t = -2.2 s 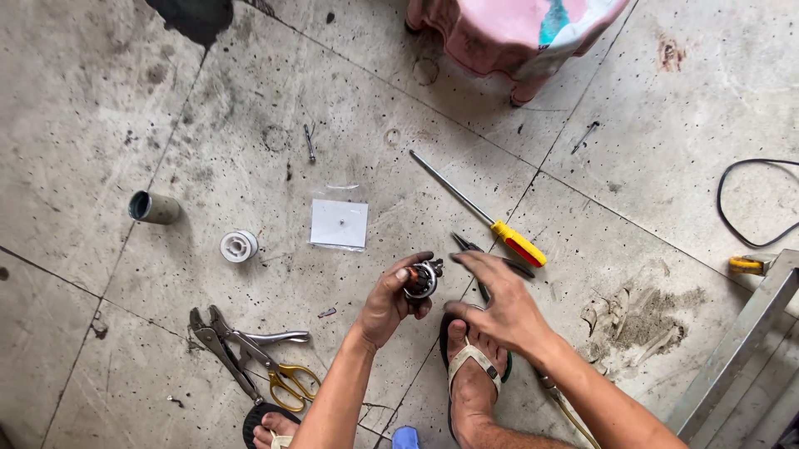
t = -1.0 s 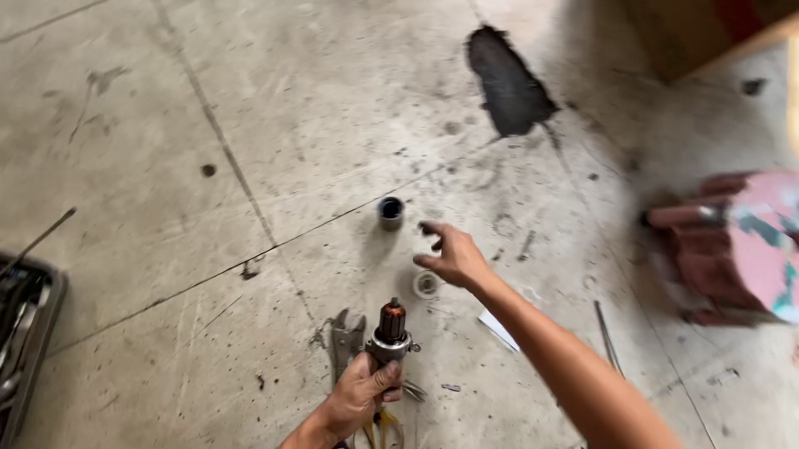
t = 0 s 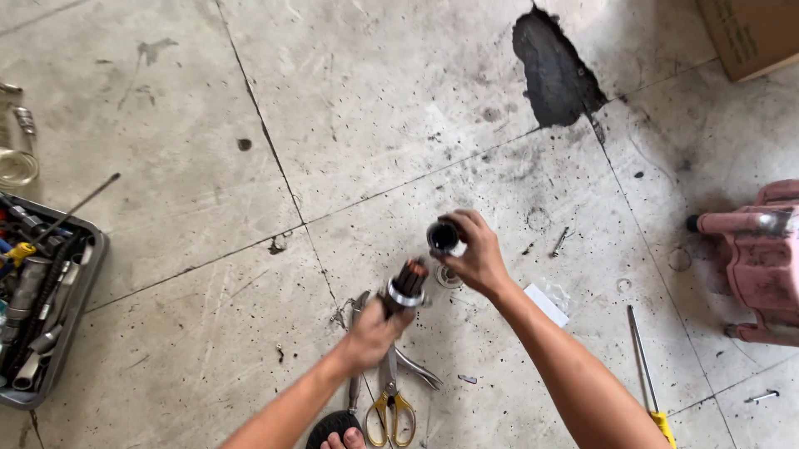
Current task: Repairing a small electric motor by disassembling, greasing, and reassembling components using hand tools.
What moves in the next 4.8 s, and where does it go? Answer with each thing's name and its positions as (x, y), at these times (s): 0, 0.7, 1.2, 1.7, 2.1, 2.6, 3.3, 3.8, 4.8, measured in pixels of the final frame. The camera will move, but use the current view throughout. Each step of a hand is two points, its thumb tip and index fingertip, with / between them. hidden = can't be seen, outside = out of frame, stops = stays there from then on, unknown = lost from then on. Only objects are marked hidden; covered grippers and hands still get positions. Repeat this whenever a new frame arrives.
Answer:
motor armature with metal end bracket: (406, 288) (517, 206) hidden hidden hidden hidden hidden hidden hidden
cylindrical motor housing: (446, 238) (458, 222) (458, 222) (458, 222) (458, 222) hidden hidden hidden hidden
left hand: (415, 307)/(430, 300) (544, 261)/(539, 270) unknown
right hand: (434, 255)/(442, 217) (766, 52)/(700, 0) unknown

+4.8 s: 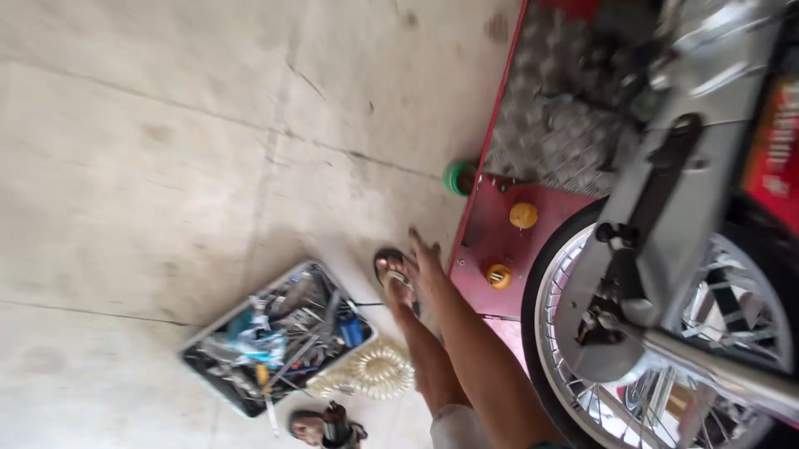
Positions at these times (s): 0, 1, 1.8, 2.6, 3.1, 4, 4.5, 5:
motor armature with metal end bracket: hidden (361, 329) (327, 258) (300, 241) (319, 243) (318, 335) outside outside
green grease jar: (461, 177) (359, 167) (300, 246) stops
right hand: (427, 242)/(429, 245) (368, 189)/(367, 151) (335, 263)/(343, 266) (301, 245)/(315, 245) (327, 245)/(335, 253) (339, 328)/(336, 324) outside outside

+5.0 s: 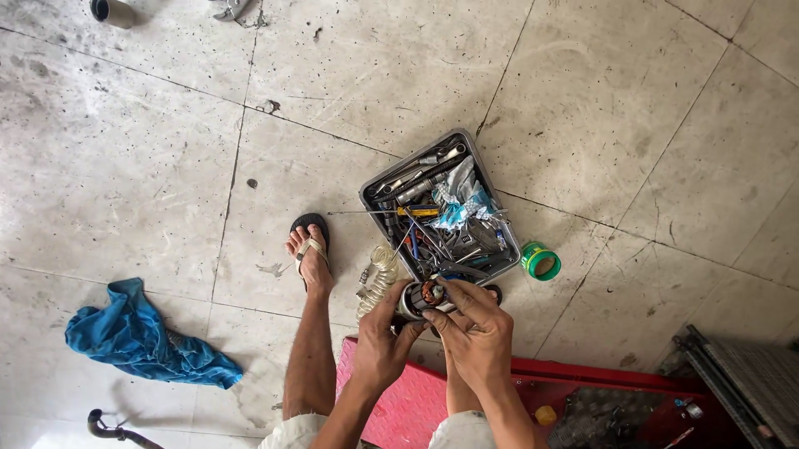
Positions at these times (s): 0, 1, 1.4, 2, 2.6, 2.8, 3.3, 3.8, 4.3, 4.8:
motor armature with metal end bracket: (422, 298) (432, 290) (441, 297) (469, 315) (438, 331) (443, 337) (443, 312) (446, 310) (373, 281) (241, 193)
white and teal checkered rag: (459, 200) (459, 200) (459, 200) (459, 200) (459, 200) (459, 200) (459, 200) (459, 200) (463, 197) (353, 229)
left hand: (424, 326)/(413, 282) (425, 309)/(405, 279) (452, 325)/(432, 284) (475, 346)/(460, 302) (446, 350)/(437, 324) (451, 354)/(440, 329) (451, 332)/(445, 312) (454, 330)/(447, 306) (384, 298)/(380, 278) (255, 212)/(251, 189)
right hand: (426, 318)/(439, 280) (433, 312)/(448, 289) (466, 342)/(477, 302) (502, 333)/(519, 285) (522, 286)/(546, 270) (521, 290)/(540, 273) (529, 302)/(534, 286) (522, 313)/(522, 301) (464, 207)/(469, 204) (356, 240)/(358, 237)

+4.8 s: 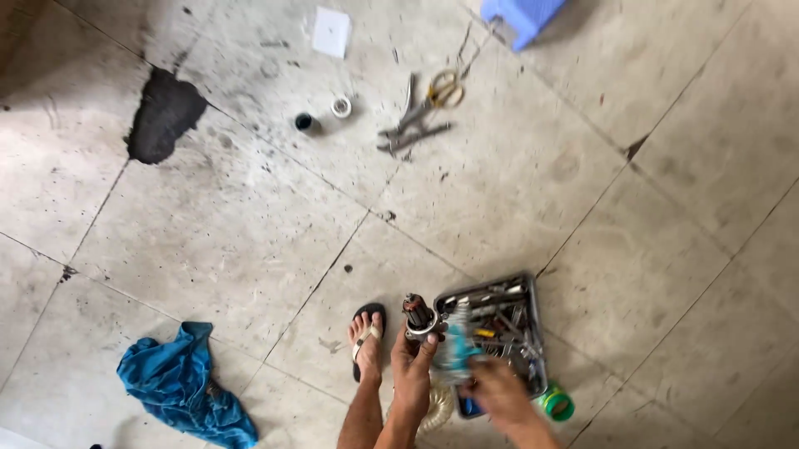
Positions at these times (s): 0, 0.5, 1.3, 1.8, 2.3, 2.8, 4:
motor armature with metal end bracket: (419, 318) (375, 180) (339, 117) (359, 146) (351, 140) (376, 128) (381, 120)
cylindrical motor housing: (307, 123) (307, 123) (307, 123) (307, 123) (311, 124) (344, 92) (368, 98)
white and teal checkered rag: (456, 349) (420, 233) (428, 140) (346, 155) stops
left hand: (434, 340)/(424, 316) (403, 187)/(363, 170) (365, 116)/(332, 124) (371, 137)/(355, 148) (363, 146)/(361, 134) (386, 136)/(373, 130) (383, 114)/(373, 124)
right hand: (475, 369)/(471, 364) (430, 260)/(435, 262) (413, 86)/(416, 78) (336, 74)/(320, 79) (326, 120)/(304, 131) (359, 82)/(337, 109) (373, 82)/(361, 111)

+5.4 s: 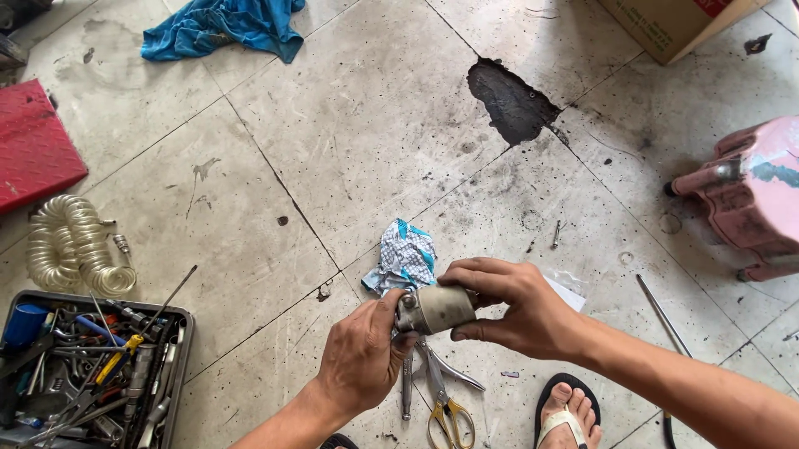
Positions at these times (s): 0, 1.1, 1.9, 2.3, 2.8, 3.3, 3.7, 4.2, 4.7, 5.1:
motor armature with metal end bracket: (407, 312) (413, 312) (433, 343) (431, 347) (427, 353) (424, 358) (426, 366) hidden hidden hidden
cylindrical motor housing: (442, 308) (452, 312) (450, 339) (442, 341) (437, 339) (450, 354) (454, 361) (451, 348) (447, 333) (467, 313)
long thin bolt: (556, 233) (556, 233) (556, 233) (556, 233) (556, 233) (556, 233) (556, 233) (556, 233) (563, 228) (551, 290)
left hand: (413, 328)/(400, 288) (425, 330)/(405, 284) (430, 356)/(431, 290) (412, 333)/(421, 304) (414, 320)/(416, 280) (423, 380)/(417, 347) (431, 386)/(428, 353) (453, 380)/(446, 344) (451, 359)/(428, 325) (468, 338)/(451, 309)
right hand: (456, 337)/(436, 282) (457, 343)/(454, 287) (461, 369)/(451, 343) (447, 368)/(437, 333) (442, 356)/(433, 314) (452, 362)/(439, 318) (463, 362)/(451, 332) (535, 302)/(525, 286) (552, 241)/(548, 242) (552, 284)/(548, 276)

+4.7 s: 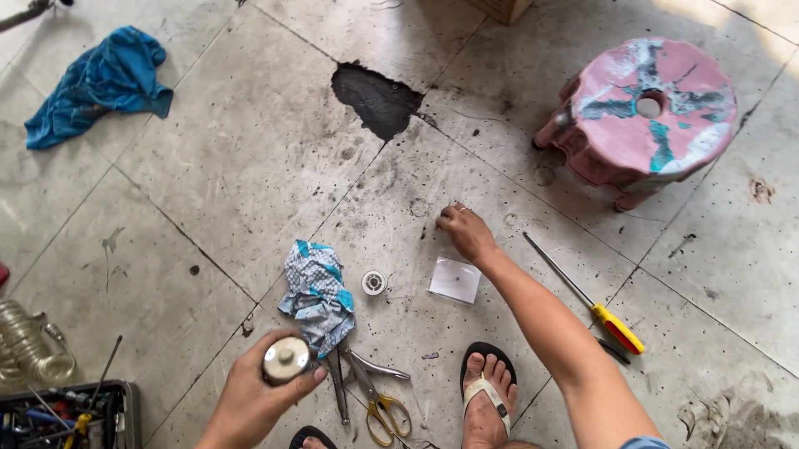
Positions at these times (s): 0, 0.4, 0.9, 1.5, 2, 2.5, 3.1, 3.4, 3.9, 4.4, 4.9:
cylindrical motor housing: (287, 359) (364, 318) (421, 339) stops
white and teal checkered rag: (317, 294) (317, 294) (319, 285) (397, 319) (320, 295) (307, 280) (448, 303) (453, 300) (442, 334) (361, 297) (304, 254)
long thin bolt: (453, 210) (450, 272) (414, 294) (420, 306) (528, 247) (559, 259) stops
long thin bolt: (682, 244) (682, 244) (682, 244) (682, 244) (682, 244) (684, 250) (471, 286) (469, 306) (460, 314) (533, 286) (578, 272)
left hand: (321, 375)/(304, 346) (380, 338)/(365, 314) (334, 316)/(329, 303) (391, 313)/(381, 319) (290, 305)/(284, 295) (281, 283)/(285, 267) (427, 295)/(433, 282) (446, 312)/(454, 311) (445, 315)/(449, 328) (330, 277)/(327, 277) (383, 336)/(373, 301)
right hand: (446, 224)/(444, 226) (449, 266)/(448, 258) (426, 293)/(426, 286) (417, 307)/(409, 303) (540, 263)/(537, 250) (667, 253)/(674, 267) (485, 300)/(484, 294) (467, 316)/(463, 306) (456, 324)/(452, 306) (542, 279)/(539, 271) (577, 285)/(575, 265)

